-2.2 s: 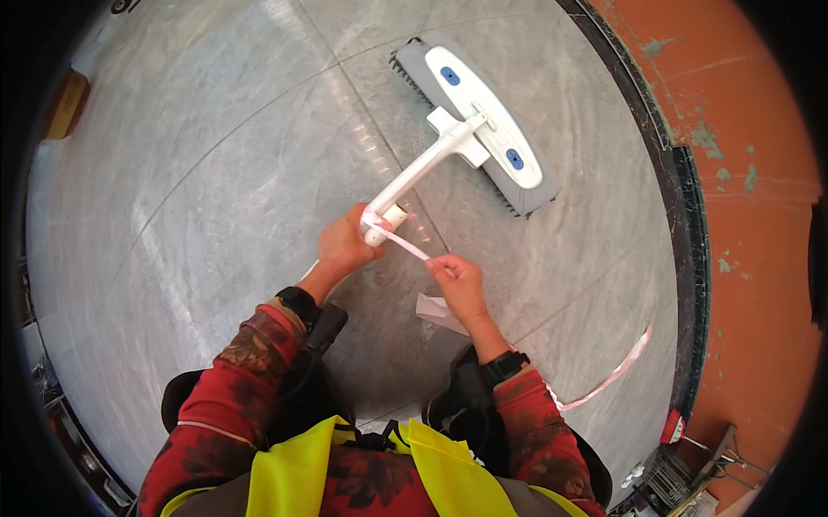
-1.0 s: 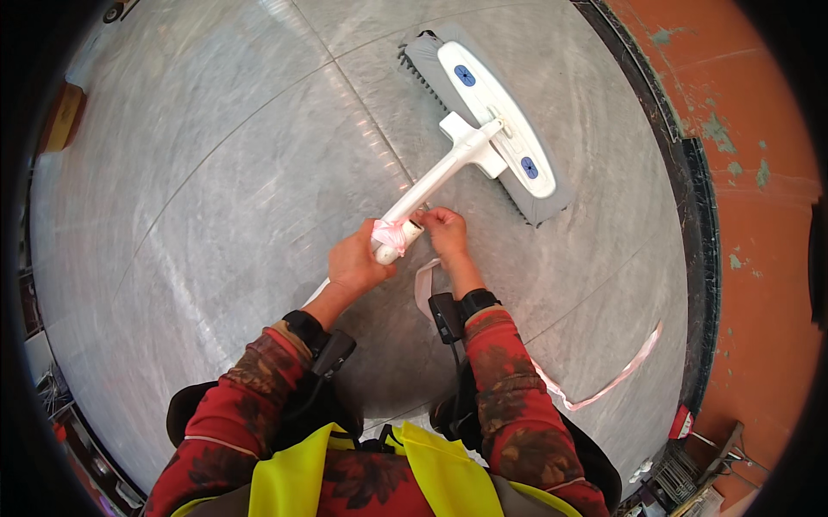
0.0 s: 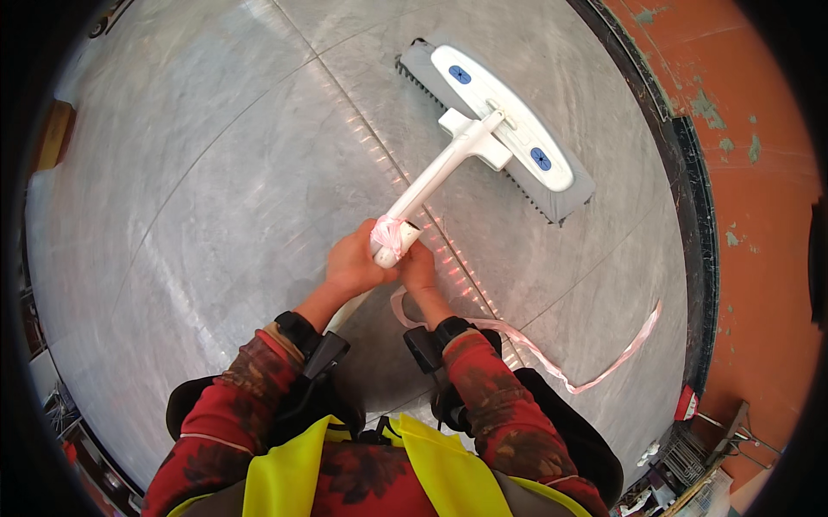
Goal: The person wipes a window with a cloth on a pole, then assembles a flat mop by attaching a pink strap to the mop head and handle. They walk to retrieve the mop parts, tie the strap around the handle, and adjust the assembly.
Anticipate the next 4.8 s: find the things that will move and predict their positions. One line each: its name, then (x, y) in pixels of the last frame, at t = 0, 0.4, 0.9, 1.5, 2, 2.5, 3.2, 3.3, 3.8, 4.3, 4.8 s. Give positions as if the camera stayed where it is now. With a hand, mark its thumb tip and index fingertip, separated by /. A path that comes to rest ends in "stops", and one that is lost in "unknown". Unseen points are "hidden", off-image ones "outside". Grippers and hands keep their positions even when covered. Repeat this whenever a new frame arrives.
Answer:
white flat mop with extension pole: (453, 155) (449, 154) (447, 153) (455, 159) (455, 160) (455, 160) (440, 173) (436, 171) (446, 149) (439, 153) (442, 160)
pink plastic strap: (388, 235) (392, 232) (429, 268) (399, 244) (402, 246) (408, 247) (393, 260) (392, 263) (379, 311) (531, 274) (404, 237)
left hand: (393, 273)/(383, 230) (395, 267)/(383, 226) (397, 269)/(380, 232) (399, 283)/(390, 245) (409, 289)/(395, 242) (404, 273)/(385, 229) (401, 250)/(379, 234) (393, 244)/(377, 230) (398, 264)/(384, 227) stops
right hand: (404, 238)/(399, 237) (429, 244)/(426, 249) (449, 294)/(460, 305) (380, 222)/(382, 225) (375, 230)/(377, 228) (375, 220)/(399, 207) (318, 235)/(327, 257) (320, 249)/(333, 269) (448, 295)/(451, 260) (665, 332)/(666, 318) (404, 254)/(408, 257)

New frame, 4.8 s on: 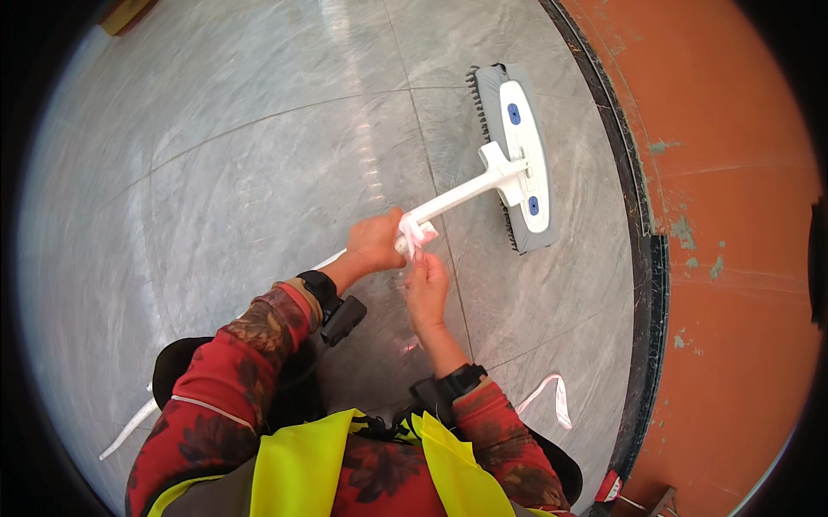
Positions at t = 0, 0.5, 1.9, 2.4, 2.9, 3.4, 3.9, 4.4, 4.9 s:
white flat mop with extension pole: (470, 189) (466, 196) (494, 167) (496, 166) (499, 162) (503, 162) (503, 161) (506, 159) (497, 162)
pink plastic strap: (415, 238) (426, 239) (383, 214) (374, 209) (380, 215) (410, 290) (416, 285) (412, 150) (413, 150)
left hand: (403, 261)/(398, 227) (424, 269)/(427, 230) (333, 298)/(346, 259) (343, 277)/(354, 215) (348, 282)/(366, 215) (345, 276)/(361, 223) (336, 274)/(350, 222) (342, 278)/(351, 239) (344, 287)/(365, 256)
right hand: (411, 251)/(409, 258) (422, 255)/(424, 236) (371, 214)/(367, 221) (361, 207)/(363, 212) (374, 213)/(364, 206) (396, 208)/(403, 214) (374, 161)/(379, 182) (408, 147)/(404, 170) (421, 145)/(411, 162)

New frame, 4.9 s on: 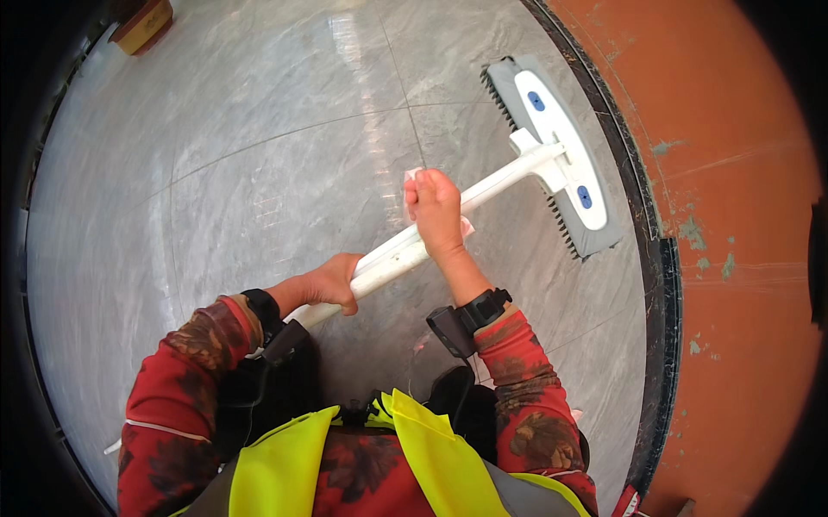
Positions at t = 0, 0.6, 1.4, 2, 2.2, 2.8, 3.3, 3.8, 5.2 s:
white flat mop with extension pole: (498, 181) (479, 176) (481, 174) (463, 189) (460, 193) (462, 194) (457, 196) (475, 189) (479, 193)
pink plastic strap: (414, 176) (629, 341) (434, 269) (429, 263) (417, 268) (449, 255) (453, 271) (421, 267) (367, 193)
left hand: (355, 310)/(374, 279) (358, 300)/(372, 273) (360, 289)/(363, 260) (342, 282)/(338, 258) (347, 274)/(343, 246) (399, 246)/(391, 242) (396, 249)/(390, 235) (394, 260)/(395, 231) (394, 259)/(390, 233)
right hand: (421, 170)/(413, 187) (740, 414)/(740, 412) (439, 241)/(436, 253) (443, 267)/(438, 276) (423, 274)/(413, 284) (385, 199)/(384, 230) (381, 214)/(389, 251) (455, 261)/(453, 271) (343, 157)/(342, 165)

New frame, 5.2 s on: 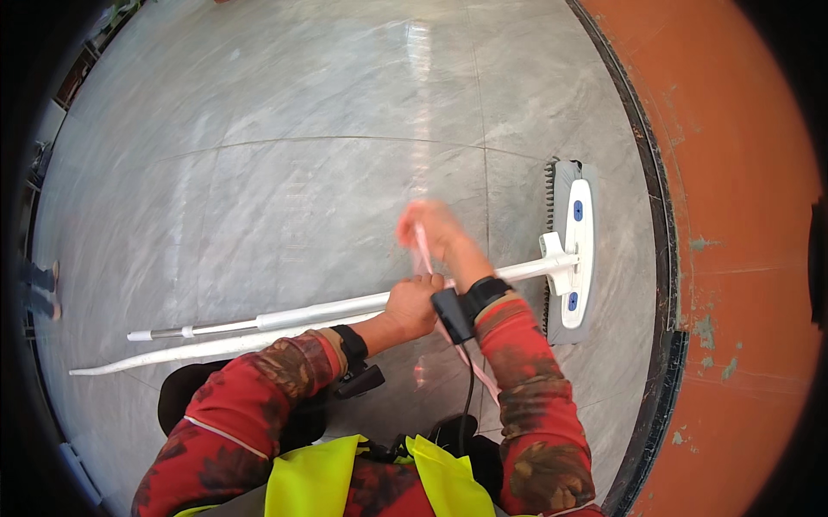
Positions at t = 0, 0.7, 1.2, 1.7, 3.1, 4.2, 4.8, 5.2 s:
white flat mop with extension pole: (521, 270) (500, 275) (499, 276) (518, 273) (511, 281) (511, 279) (513, 286) (503, 285)
pink plastic strap: (424, 249) (511, 378) (435, 321) (452, 302) (447, 305) (450, 303) (448, 307) (460, 324)
left hand: (431, 308)/(435, 285) (427, 309)/(428, 289) (429, 311)/(425, 290) (424, 322)/(434, 287) (423, 327)/(437, 302) (421, 317)/(431, 289) (417, 324)/(431, 293) (434, 319)/(432, 304)
right hand: (410, 210)/(407, 217) (614, 464)/(620, 448) (438, 313)/(439, 316) (480, 253)/(470, 253) (445, 301)/(442, 303) (432, 243)/(428, 256) (476, 227)/(469, 237) (423, 280)/(413, 293)

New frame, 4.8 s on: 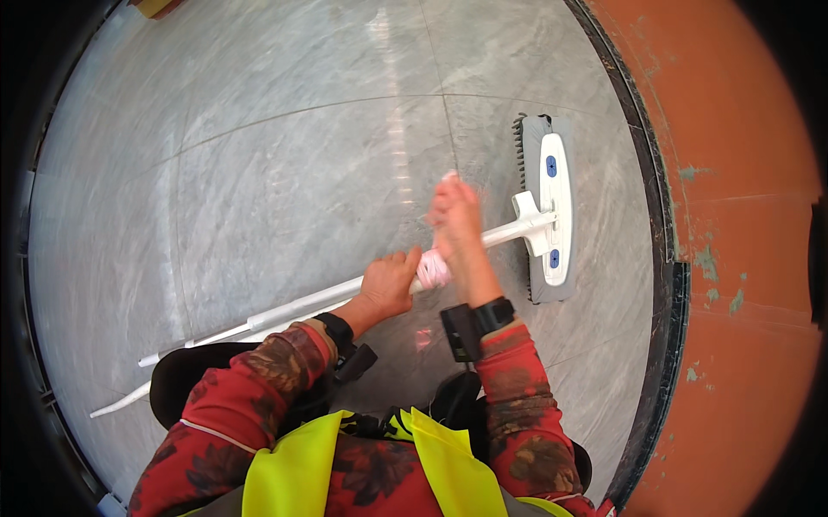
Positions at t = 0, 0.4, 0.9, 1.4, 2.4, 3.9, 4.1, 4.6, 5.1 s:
pink plastic strap: (435, 268) (450, 285) (440, 268) (436, 280) (468, 313) (444, 271) stops
left hand: (406, 292)/(415, 255) (423, 282)/(418, 268) (418, 270)/(407, 270) (414, 288)/(421, 259) (412, 282)/(423, 254) (421, 303)/(435, 263) (419, 298)/(430, 267) (418, 293)/(433, 258) (413, 298)/(426, 265)
right hand: (451, 176)/(445, 188) (402, 243)/(393, 259) (398, 254)/(392, 272) (476, 266)/(466, 261) (515, 370)/(503, 383) (415, 264)/(420, 261) (436, 316)/(443, 317) (418, 223)/(423, 230) (448, 195)/(436, 202)

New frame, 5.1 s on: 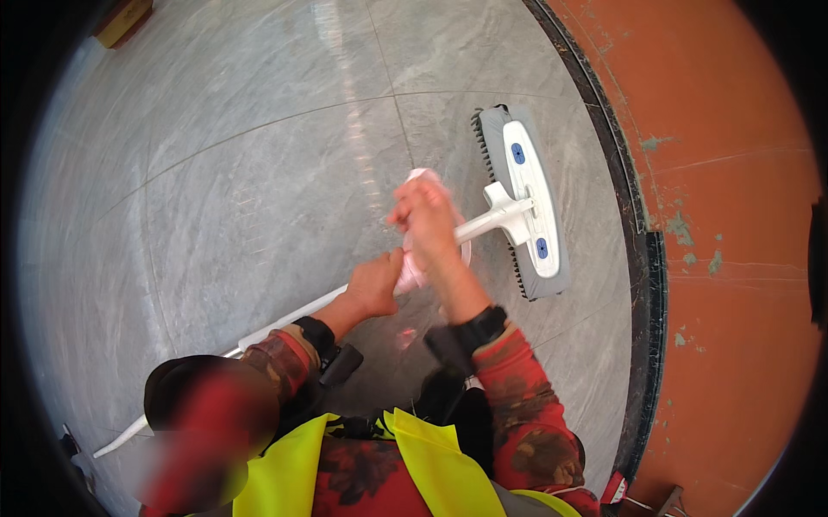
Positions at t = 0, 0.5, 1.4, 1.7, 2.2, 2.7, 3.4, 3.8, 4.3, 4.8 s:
pink plastic strap: (411, 269) (422, 276) (493, 315) (467, 305) (424, 282) (411, 271) (410, 273) (412, 271) (409, 271) (383, 237)
left hand: (387, 300)/(396, 265) (401, 286)/(399, 250) (390, 299)/(406, 259) (392, 304)/(406, 263) (392, 302)/(403, 258) (391, 302)/(403, 261) (396, 299)/(404, 259) (393, 293)/(407, 250) (394, 294)/(395, 263) (416, 284)/(408, 270)
right hand: (410, 189)/(399, 198) (366, 260)/(364, 276) (572, 352)/(566, 351) (535, 358)/(531, 360) (438, 301)/(439, 291) (422, 270)/(422, 268) (362, 280)/(363, 271) (389, 230)/(403, 237) (404, 194)/(391, 215) (348, 261)/(353, 287)

